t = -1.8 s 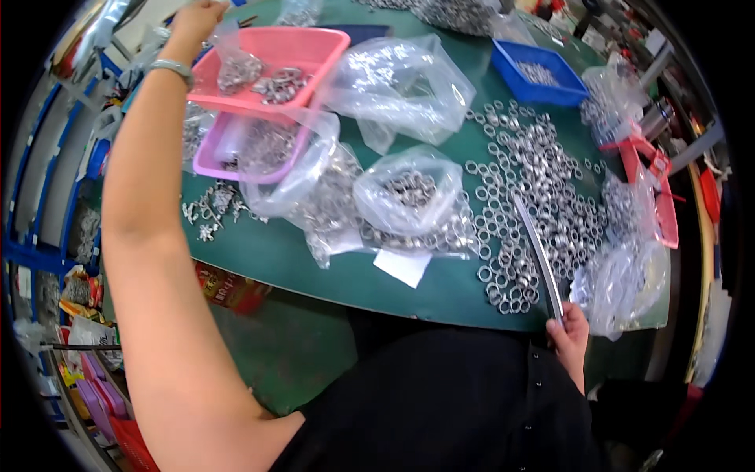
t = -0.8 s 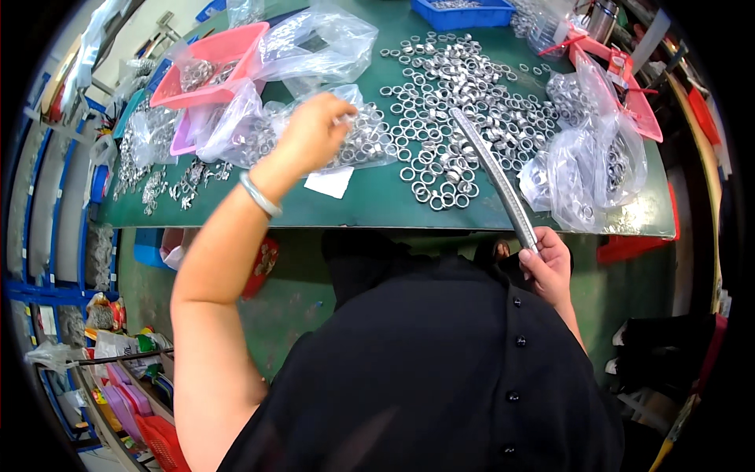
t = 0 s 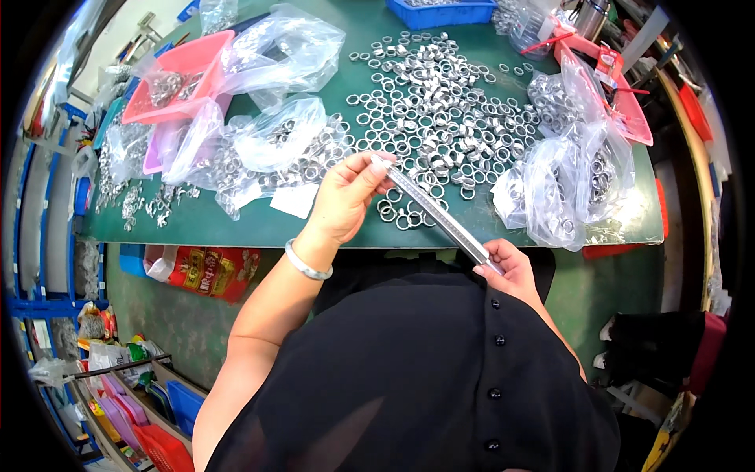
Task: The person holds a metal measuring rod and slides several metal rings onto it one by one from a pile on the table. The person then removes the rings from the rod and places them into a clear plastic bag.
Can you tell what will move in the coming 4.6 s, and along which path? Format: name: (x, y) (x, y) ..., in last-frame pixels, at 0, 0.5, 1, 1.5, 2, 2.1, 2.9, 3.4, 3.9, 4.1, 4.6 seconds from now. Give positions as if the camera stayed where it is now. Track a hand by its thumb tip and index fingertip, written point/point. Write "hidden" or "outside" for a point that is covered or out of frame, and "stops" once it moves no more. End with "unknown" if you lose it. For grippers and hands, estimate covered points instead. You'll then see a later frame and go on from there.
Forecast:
metal ring sizing rod: (439, 215) (432, 197) (438, 194) (499, 188) (491, 187) (491, 188) (472, 193) (464, 187) (454, 189) (455, 190) (484, 189)
silver metal ring: (380, 163) (428, 190) (418, 165) (371, 137) hidden hidden hidden hidden hidden hidden hidden
silver metal ring: hidden hidden hidden hidden hidden hidden (436, 122) (466, 181) (457, 185) (448, 171) hidden
left hand: (379, 165)/(392, 158) (429, 200)/(431, 179) (419, 169)/(422, 161) (369, 116)/(377, 110) (429, 152)/(432, 146) (435, 153)/(437, 148) (428, 125)/(436, 114) (464, 185)/(469, 151) (455, 191)/(461, 168) (445, 170)/(451, 159) (439, 116)/(439, 116)
right hand: (476, 269)/(477, 256) (473, 258)/(474, 244) (477, 261)/(477, 247) (515, 266)/(512, 254) (509, 262)/(506, 252) (510, 262)/(506, 252) (500, 263)/(497, 254) (494, 258)/(494, 245) (490, 259)/(490, 246) (489, 260)/(489, 247) (505, 260)/(502, 248)

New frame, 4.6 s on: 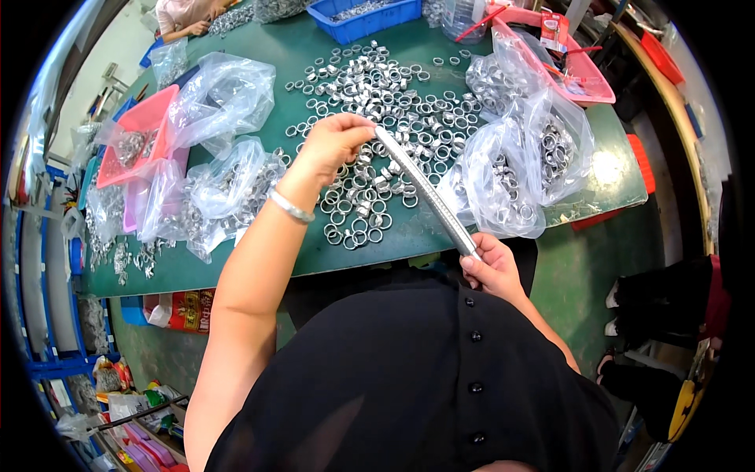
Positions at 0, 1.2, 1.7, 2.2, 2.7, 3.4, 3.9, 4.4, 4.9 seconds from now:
metal ring sizing rod: (431, 192) hidden (429, 193) (418, 196) (414, 197) (415, 199) (466, 207) (533, 211) (545, 214)
silver metal ring: hidden (376, 120) (374, 131) (402, 181) (405, 188) (406, 190) (421, 109) hidden hidden
left hand: (372, 130)/(373, 130) (370, 120)/(374, 119) (374, 137)/(372, 119) (399, 194)/(407, 162) (398, 203)/(409, 175) (401, 206)/(411, 179) (420, 115)/(430, 106) (521, 144)/(531, 139) (530, 128)/(555, 130)

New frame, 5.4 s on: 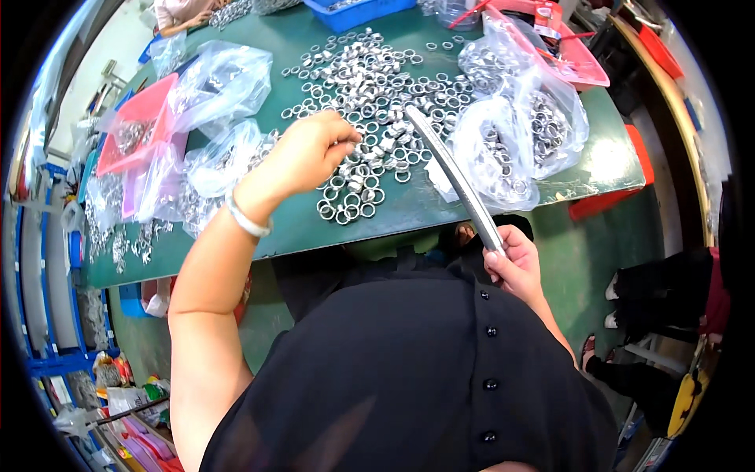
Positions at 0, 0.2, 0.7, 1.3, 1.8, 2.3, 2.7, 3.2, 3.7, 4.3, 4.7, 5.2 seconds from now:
metal ring sizing rod: (460, 179) (439, 178) (435, 176) (416, 193) (398, 180) (392, 182) (392, 185) (396, 186) (398, 177) (405, 175) stops
silver metal ring: hidden hidden (392, 167) (353, 141) (397, 179) (392, 182) (394, 187) (397, 188) (403, 182) (410, 179) stops
left hand: (347, 145)/(355, 139) (353, 191)/(356, 184) (386, 173)/(387, 169) (342, 140)/(343, 122) (387, 185)/(384, 137) (385, 191)/(381, 139) (387, 197)/(385, 143) (397, 203)/(391, 142) (401, 195)/(395, 142) (409, 189)/(403, 144) (405, 188)/(415, 166) (405, 186)/(413, 166)
right hand: (489, 254)/(488, 240) (472, 247)/(471, 235) (469, 243)/(471, 232) (461, 251)/(462, 239) (444, 242)/(444, 228) (442, 242)/(442, 229) (441, 243)/(443, 228) (443, 243)/(443, 227) (440, 245)/(439, 230) (437, 247)/(437, 239) stops

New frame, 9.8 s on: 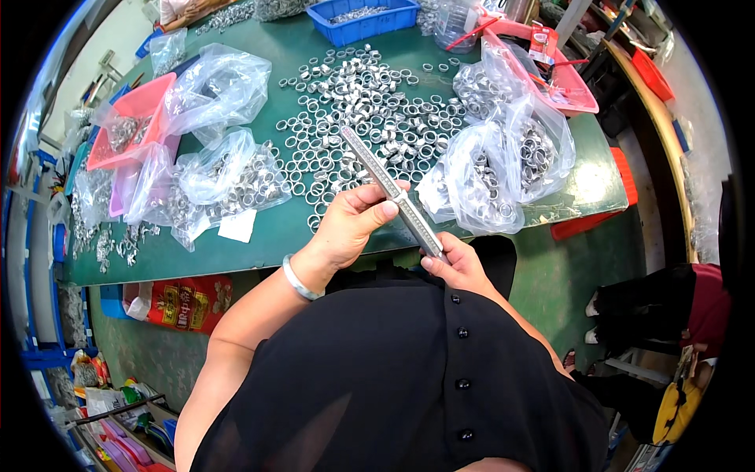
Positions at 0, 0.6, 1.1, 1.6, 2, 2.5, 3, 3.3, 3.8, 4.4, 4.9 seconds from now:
metal ring sizing rod: (395, 192) (402, 191) (397, 198) (474, 209) (508, 204) (524, 208) (482, 199) (461, 201) (436, 196) (423, 194) (399, 207)
silver metal ring: (401, 197) (411, 200) (377, 152) (452, 100) (502, 83) (482, 43) hidden hidden hidden hidden hidden
left hand: (392, 205)/(403, 185) (406, 209)/(417, 185) (376, 160)/(384, 140) (454, 120)/(458, 87) (501, 97)/(506, 73) (488, 53)/(485, 38) (374, 150)/(381, 143) (347, 156)/(361, 147) (313, 177)/(326, 164) (319, 193)/(320, 179) (303, 154)/(309, 152)
right hand: (425, 262)/(422, 250) (423, 259)/(425, 247) (430, 263)/(429, 252) (481, 274)/(483, 264) (505, 269)/(506, 261) (513, 270)/(515, 263) (487, 271)/(487, 262) (473, 273)/(472, 264) (454, 266)/(454, 257) (444, 263)/(445, 254) (432, 268)/(434, 260)

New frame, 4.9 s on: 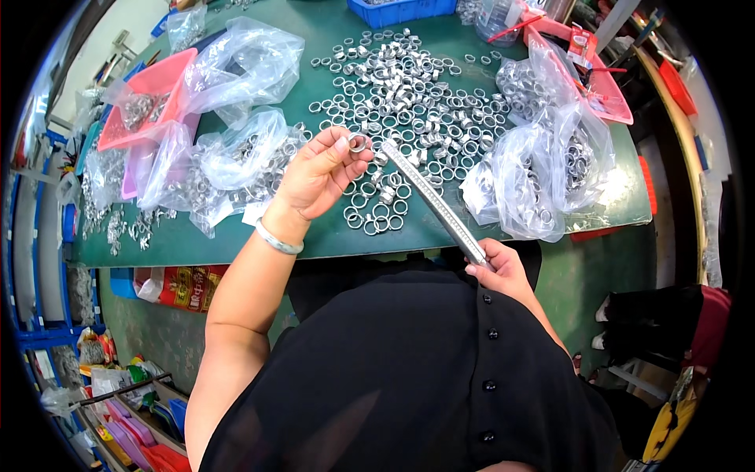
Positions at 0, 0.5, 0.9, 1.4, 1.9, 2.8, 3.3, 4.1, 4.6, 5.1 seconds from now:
metal ring sizing rod: (438, 203) (428, 207) (417, 195) (414, 194) (431, 194) (432, 192) (429, 201) (418, 188) (439, 189) (445, 187)
silver metal ring: (356, 143) (380, 157) (420, 195) (416, 193) (324, 143) hidden hidden hidden hidden hidden
silver metal ring: hidden hidden hidden hidden hidden (364, 128) (377, 143) (420, 188) (332, 143) hidden
left hand: (343, 141)/(349, 139) (371, 161)/(373, 133) (416, 198)/(416, 155) (413, 203)/(417, 175) (322, 141)/(331, 129) (358, 122)/(367, 123) (373, 146)/(382, 124) (415, 196)/(415, 147) (328, 126)/(339, 118) (369, 150)/(369, 146)
right hand: (467, 269)/(469, 259) (460, 269)/(460, 260) (455, 264)/(453, 252) (452, 260)/(454, 250) (461, 261)/(462, 250) (464, 260)/(464, 249) (461, 263)/(462, 253) (454, 260)/(453, 247) (463, 257)/(463, 247) (468, 255)/(469, 247)

